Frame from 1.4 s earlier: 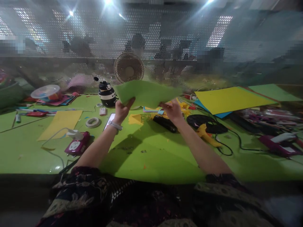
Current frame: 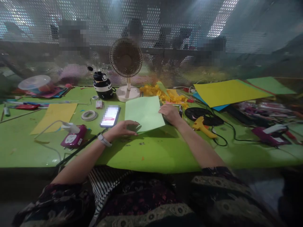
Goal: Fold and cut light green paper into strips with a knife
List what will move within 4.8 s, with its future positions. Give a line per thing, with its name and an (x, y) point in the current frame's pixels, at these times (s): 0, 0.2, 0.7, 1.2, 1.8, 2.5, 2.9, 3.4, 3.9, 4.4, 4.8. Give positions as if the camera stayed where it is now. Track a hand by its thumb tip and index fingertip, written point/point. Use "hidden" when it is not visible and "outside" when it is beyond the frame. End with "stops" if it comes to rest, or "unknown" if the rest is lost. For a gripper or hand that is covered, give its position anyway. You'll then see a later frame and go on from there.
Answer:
light green paper sheet: (144, 114) (144, 115) (139, 107) (130, 94) (136, 101) (141, 119) (140, 132) (140, 131) (143, 133) (143, 133) (140, 129)
light green paper sheet: (145, 115) (145, 117) (147, 128) (150, 114) (162, 94) (158, 106) stops
left hand: (137, 135)/(140, 125) (135, 135)/(138, 125) (126, 111)/(123, 112) (115, 107)/(114, 105) (130, 122)/(134, 120) (137, 134)/(136, 137) (135, 135)/(131, 136) (136, 131)/(131, 133) (137, 133)/(135, 135) (135, 123)/(134, 124) (130, 119)/(128, 121)
right hand: (160, 110)/(157, 115) (160, 111)/(157, 114) (160, 115)/(156, 99) (157, 101)/(152, 103) (173, 93)/(169, 93) (157, 118)/(151, 112) (152, 140)/(148, 134) (147, 113)/(150, 113) (147, 119)/(149, 112) (147, 119)/(148, 121) (150, 107)/(149, 115)

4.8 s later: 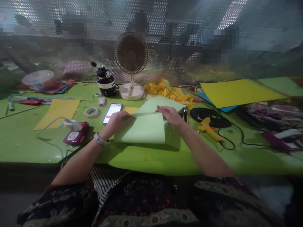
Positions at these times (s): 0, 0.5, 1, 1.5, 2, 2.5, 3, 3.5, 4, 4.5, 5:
light green paper sheet: (143, 129) (139, 127) (140, 133) (137, 131) (144, 129) (148, 130) (148, 129) (144, 135) (142, 132) (147, 136) (141, 139)
left hand: (133, 118)/(131, 120) (130, 113)/(125, 105) (130, 112)/(128, 111) (129, 111)/(128, 111) (130, 111)/(127, 111) (130, 111)/(127, 110) (130, 111)/(127, 111) (130, 120)/(124, 119) (129, 119)/(129, 111) (146, 127)/(141, 118) (145, 131)/(139, 118)
right hand: (155, 106)/(154, 114) (151, 113)/(156, 111) (157, 112)/(162, 114) (157, 112)/(163, 116) (157, 111)/(165, 117) (158, 110)/(164, 117) (159, 109)/(163, 117) (154, 115)/(161, 119) (154, 118)/(155, 119) (154, 118)/(153, 113) (136, 124)/(139, 116)

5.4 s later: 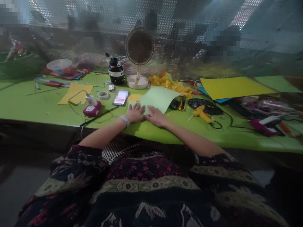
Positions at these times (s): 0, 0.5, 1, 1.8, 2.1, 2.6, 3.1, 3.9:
light green paper sheet: (146, 112) (143, 111) (143, 111) (145, 111) (147, 111) (144, 99) stops
light green paper sheet: (159, 98) (159, 98) (159, 98) (159, 98) (159, 98) (159, 98) (160, 97) (168, 64)
left hand: (146, 115)/(143, 106) (134, 117)/(132, 108) (135, 111)/(132, 109) (143, 120)/(138, 119) (137, 119)/(131, 120) (142, 120)/(142, 110) (144, 113)/(143, 104) (145, 110)/(143, 102)
right hand: (143, 115)/(146, 106) (156, 118)/(155, 110) (153, 112)/(154, 109) (147, 122)/(156, 120) (160, 121)/(167, 121) (172, 103)/(173, 101) (172, 102)/(176, 89) (187, 54)/(183, 52)

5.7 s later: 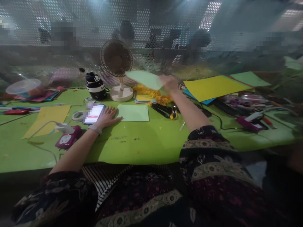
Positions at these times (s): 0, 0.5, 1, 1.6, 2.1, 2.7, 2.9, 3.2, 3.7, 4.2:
light green paper sheet: (144, 79) (149, 95) stops
black and yellow utility knife: (174, 112) (174, 112) (174, 112) (173, 114) (182, 102) (151, 117) (153, 118) stops
left hand: (122, 117)/(116, 109) (131, 126)/(133, 116) (130, 127)/(130, 116) (130, 126)/(130, 117) (130, 126)/(130, 116) (132, 128)/(132, 118) stops
right hand: (162, 82)/(158, 79) (163, 96)/(162, 91) (169, 110)/(171, 107) (170, 113)/(171, 111) (177, 98)/(180, 97) (154, 120)/(155, 117) (156, 121)/(157, 119) (159, 121)/(159, 119) (161, 122)/(161, 121) (157, 121)/(156, 120)

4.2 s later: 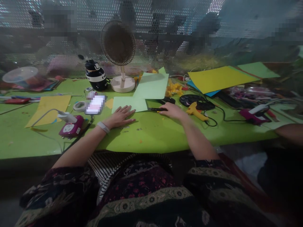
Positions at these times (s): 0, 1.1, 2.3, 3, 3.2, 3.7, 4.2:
black and yellow utility knife: (158, 110) (156, 110) (150, 112) (150, 112) (150, 112) (148, 112) (146, 112)
left hand: (135, 120)/(135, 110) (137, 121)/(137, 110) (137, 122)/(137, 110) (136, 114)/(136, 105) (127, 110)/(129, 105) unknown
right hand: (159, 112)/(158, 111) (157, 113)/(155, 112) (153, 114)/(150, 113) (152, 114)/(151, 113) (151, 114)/(150, 113) (150, 115)/(148, 114) (148, 115)/(146, 114)

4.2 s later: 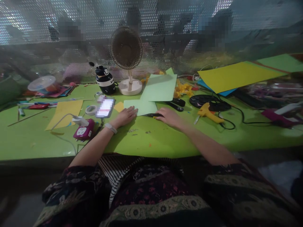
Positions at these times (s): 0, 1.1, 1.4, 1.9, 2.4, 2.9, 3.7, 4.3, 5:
black and yellow utility knife: (154, 115) (150, 116) (148, 117) (144, 117) (141, 118) (143, 117) (175, 112) stops
left hand: (137, 115)/(138, 110) (132, 114)/(135, 110) (132, 114)/(135, 109) (131, 114)/(135, 109) (130, 114)/(134, 109) (133, 116)/(134, 109) (133, 115)/(133, 111) (133, 112)/(133, 111) (132, 116)/(129, 118)
right hand: (156, 118)/(154, 117) (151, 119)/(149, 118) (148, 119)/(146, 117) (147, 119)/(145, 118) (144, 120)/(142, 120) (147, 119)/(145, 119) (151, 113)/(150, 113) (151, 109)/(150, 112) (151, 114)/(152, 116)

